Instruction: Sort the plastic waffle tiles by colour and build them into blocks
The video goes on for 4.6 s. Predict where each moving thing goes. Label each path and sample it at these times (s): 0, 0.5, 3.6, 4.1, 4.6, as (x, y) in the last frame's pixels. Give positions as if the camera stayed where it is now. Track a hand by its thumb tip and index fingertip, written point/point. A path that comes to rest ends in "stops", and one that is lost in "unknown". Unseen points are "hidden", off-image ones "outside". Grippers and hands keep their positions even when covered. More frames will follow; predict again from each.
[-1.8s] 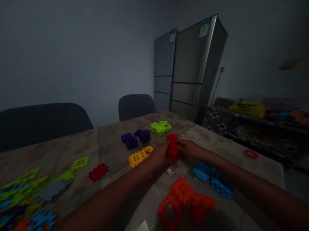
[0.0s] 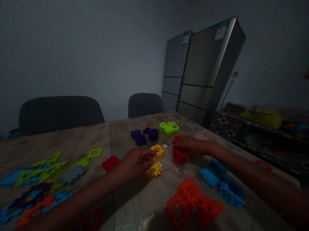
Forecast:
solid red square tile: (110, 163) (110, 163) (110, 163) (110, 163) (106, 171)
left hand: (152, 162)/(158, 159) (147, 169)/(149, 166) unknown

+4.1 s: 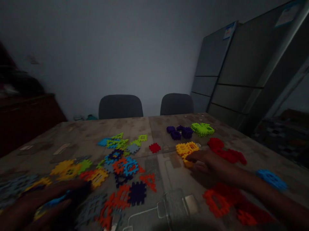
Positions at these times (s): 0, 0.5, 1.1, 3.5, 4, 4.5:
solid red square tile: (154, 148) (151, 153) (143, 230) (232, 156) (232, 154) hidden
red open-frame tile: hidden outside outside hidden hidden (197, 184)
right hand: (194, 164)/(185, 162) (156, 156)/(152, 153) (148, 224)/(144, 207) (235, 162)/(232, 155) (235, 162)/(227, 154) (219, 164)/(217, 167)

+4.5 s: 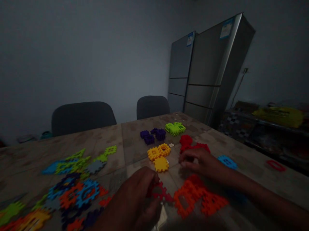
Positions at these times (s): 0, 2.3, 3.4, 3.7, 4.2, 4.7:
solid purple square tile: (93, 218) (93, 218) hidden hidden outside outside
left hand: (155, 197)/(157, 192) outside unknown
right hand: (183, 163)/(183, 166) (132, 214)/(128, 190) outside outside outside outside

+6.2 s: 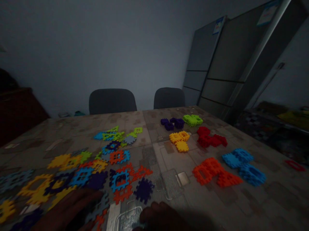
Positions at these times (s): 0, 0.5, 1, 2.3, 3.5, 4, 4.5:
grey window-grid tile: hidden hidden (102, 198) (148, 200) (173, 220) stops
right hand: outside/(138, 230) outside/(150, 229) (157, 228)/(149, 212) (183, 173)/(173, 168) unknown

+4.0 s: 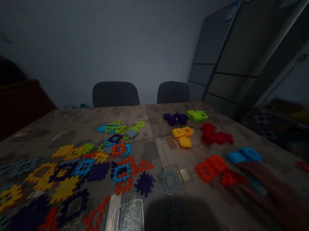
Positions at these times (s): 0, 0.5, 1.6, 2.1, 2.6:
grey arch tile: (170, 181) (170, 181) (168, 181) (173, 185) (177, 207)

